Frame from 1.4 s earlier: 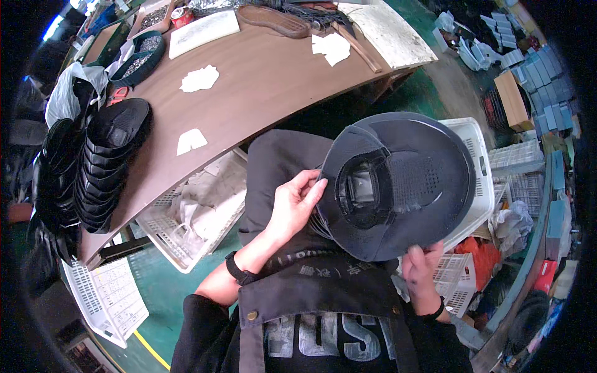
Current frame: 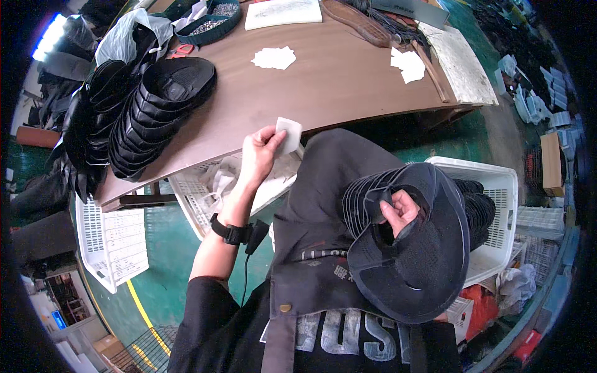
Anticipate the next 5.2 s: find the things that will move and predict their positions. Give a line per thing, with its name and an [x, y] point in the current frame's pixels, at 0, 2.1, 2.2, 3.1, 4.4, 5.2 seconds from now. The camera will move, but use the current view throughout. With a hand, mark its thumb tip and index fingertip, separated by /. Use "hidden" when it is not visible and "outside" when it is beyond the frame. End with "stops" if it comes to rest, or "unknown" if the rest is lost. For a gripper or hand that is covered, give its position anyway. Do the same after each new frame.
black shoe upper: [412, 244] [408, 257] [405, 262] [396, 265] [193, 44] [184, 80]
black shoe upper: hidden hidden hidden hidden [418, 210] [438, 216]
small white insert piece: [288, 134] [372, 211] [368, 212] [373, 210] hidden hidden
left hand: [283, 133]/[283, 134] [375, 197]/[368, 192] [374, 207]/[369, 199] [373, 218]/[364, 208] [182, 86]/[181, 87] [380, 186]/[377, 180]
right hand: [380, 204]/[386, 205] [382, 209]/[387, 220] [382, 211]/[387, 222] [383, 215]/[383, 215] [447, 207]/[459, 192] [485, 248]/[490, 234]

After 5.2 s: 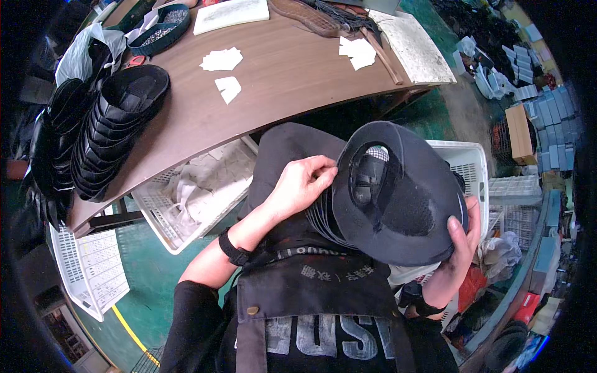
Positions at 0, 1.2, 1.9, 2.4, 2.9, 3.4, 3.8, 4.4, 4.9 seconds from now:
black shoe upper: [399, 194] [402, 228] [367, 238] [364, 240] [358, 251] [350, 263] [346, 259] [339, 265] [335, 261]
small white insert piece: [229, 89] [233, 104] [317, 214] [302, 230] [327, 199] [320, 207] [328, 203] [328, 206] [336, 199]
left hand: [335, 173]/[332, 167] [247, 135]/[242, 108] [326, 209]/[317, 205] [301, 234]/[291, 233] [331, 199]/[314, 191] [325, 201]/[316, 193] [327, 196]/[325, 184] [332, 206]/[327, 201] [330, 205]/[323, 204]
right hand: [455, 220]/[459, 206] [368, 194]/[364, 177] [345, 195]/[346, 195] [341, 200]/[343, 201] [332, 205]/[336, 207] [329, 215]/[335, 222] [338, 207]/[337, 216] [334, 216]/[331, 219] [340, 207]/[333, 202]

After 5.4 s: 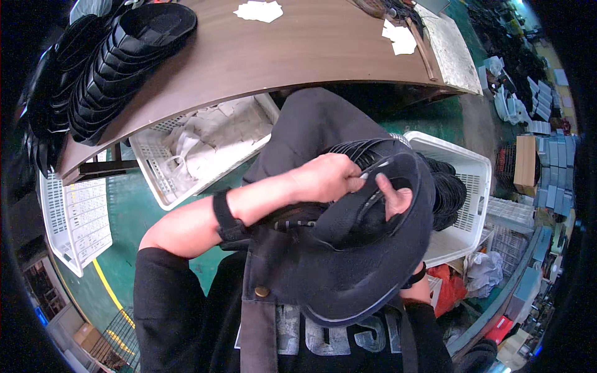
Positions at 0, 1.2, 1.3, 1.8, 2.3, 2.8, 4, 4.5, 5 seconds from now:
black shoe upper: [371, 241] [174, 39] [167, 45] [143, 37] stops
black shoe upper: hidden [392, 184] [393, 188] [467, 187] [451, 199] [434, 210] [433, 218] [425, 212] [408, 223]
small white insert piece: hidden hidden hidden hidden hidden hidden [269, 68] [356, 171] [343, 178]
left hand: [357, 187]/[358, 179] [149, 90]/[146, 84] [143, 94]/[139, 89] [148, 80]/[149, 73] [344, 150]/[345, 146] [354, 180]/[361, 183] [267, 67]/[262, 68] [356, 174]/[345, 164] [345, 169]/[345, 161]
right hand: [375, 179]/[378, 166] [429, 195]/[436, 191] [430, 199]/[434, 200] [475, 207]/[477, 207] [473, 240]/[464, 231] [405, 137]/[394, 134] [362, 169]/[362, 167] [366, 221]/[370, 219] [357, 188]/[365, 195]

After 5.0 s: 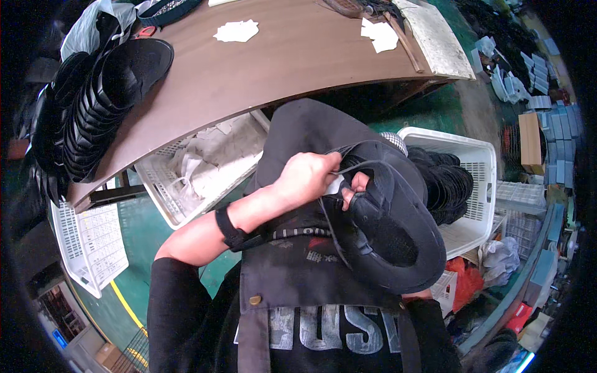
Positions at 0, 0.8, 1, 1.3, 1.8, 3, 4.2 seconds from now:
black shoe upper: [385, 227] [383, 228] [384, 223] [362, 227] [409, 233] [141, 68] [141, 68]
left hand: [334, 176]/[333, 168] [338, 175]/[327, 170] [334, 172]/[327, 170] [335, 181]/[332, 177] [336, 198]/[357, 186] [337, 172]/[334, 164] [316, 97]/[314, 99]
right hand: [347, 194]/[355, 200] [345, 190]/[341, 177] [345, 184]/[343, 170] [343, 183]/[349, 164] [366, 167]/[365, 157] [444, 203]/[438, 203] [376, 165]/[383, 157]

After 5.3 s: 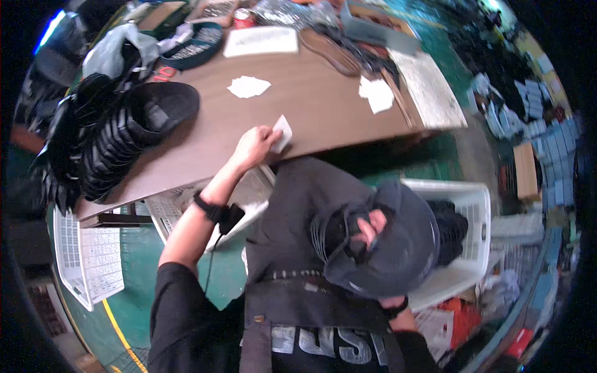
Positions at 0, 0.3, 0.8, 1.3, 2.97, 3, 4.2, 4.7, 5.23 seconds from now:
black shoe upper: [387, 241] [368, 244] [381, 260] [370, 261] [356, 272] [360, 272] [359, 286] [397, 258] [151, 97]
small white insert piece: [281, 133] [343, 228] [344, 231] [337, 235] [335, 238] [336, 239] [340, 239] hidden hidden
left hand: [280, 132]/[272, 141] [347, 228]/[335, 220] [341, 226]/[335, 220] [339, 230]/[329, 223] [336, 242]/[332, 231] [334, 244]/[331, 232] [334, 243]/[328, 236] [331, 253]/[339, 245] [158, 124]/[155, 121]
right hand: [363, 228]/[369, 218] [351, 224]/[356, 224] [345, 232]/[350, 231] [344, 233]/[351, 229] [341, 241]/[346, 248] [339, 242]/[345, 249] [355, 249]/[355, 249] [361, 217]/[361, 201] [404, 232]/[409, 223]

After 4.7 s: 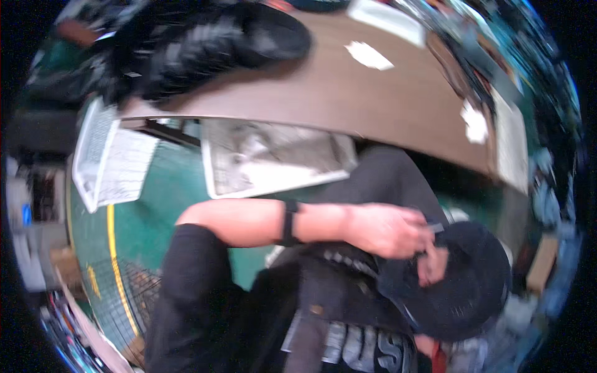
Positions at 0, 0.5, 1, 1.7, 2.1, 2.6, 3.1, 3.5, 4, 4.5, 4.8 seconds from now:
black shoe upper: [448, 280] [262, 18] [273, 25] stops
black shoe upper: hidden [416, 250] [413, 257] [429, 265] [416, 281] [427, 283] [420, 280] [413, 276] [411, 276] [411, 265] [404, 279]
small white insert piece: hidden hidden hidden hidden hidden hidden hidden [371, 62] [379, 60] [430, 219] [407, 234]
left hand: [402, 253]/[413, 248] [258, 49]/[254, 44] [381, 201]/[385, 187] [402, 218]/[404, 209] [393, 217]/[393, 220] [406, 225]/[404, 228] [364, 64]/[369, 54] [365, 71]/[366, 54] [378, 62]/[374, 59] [430, 224]/[434, 218] [411, 233]/[408, 219]
right hand: [428, 229]/[431, 213] [442, 257]/[448, 251] [437, 271]/[447, 270] [460, 291]/[461, 285] [452, 256]/[441, 254] [405, 241]/[407, 232] [406, 239]/[408, 231] [405, 249]/[408, 243] [408, 239]/[411, 234] [423, 231]/[422, 233] [410, 240]/[414, 243]

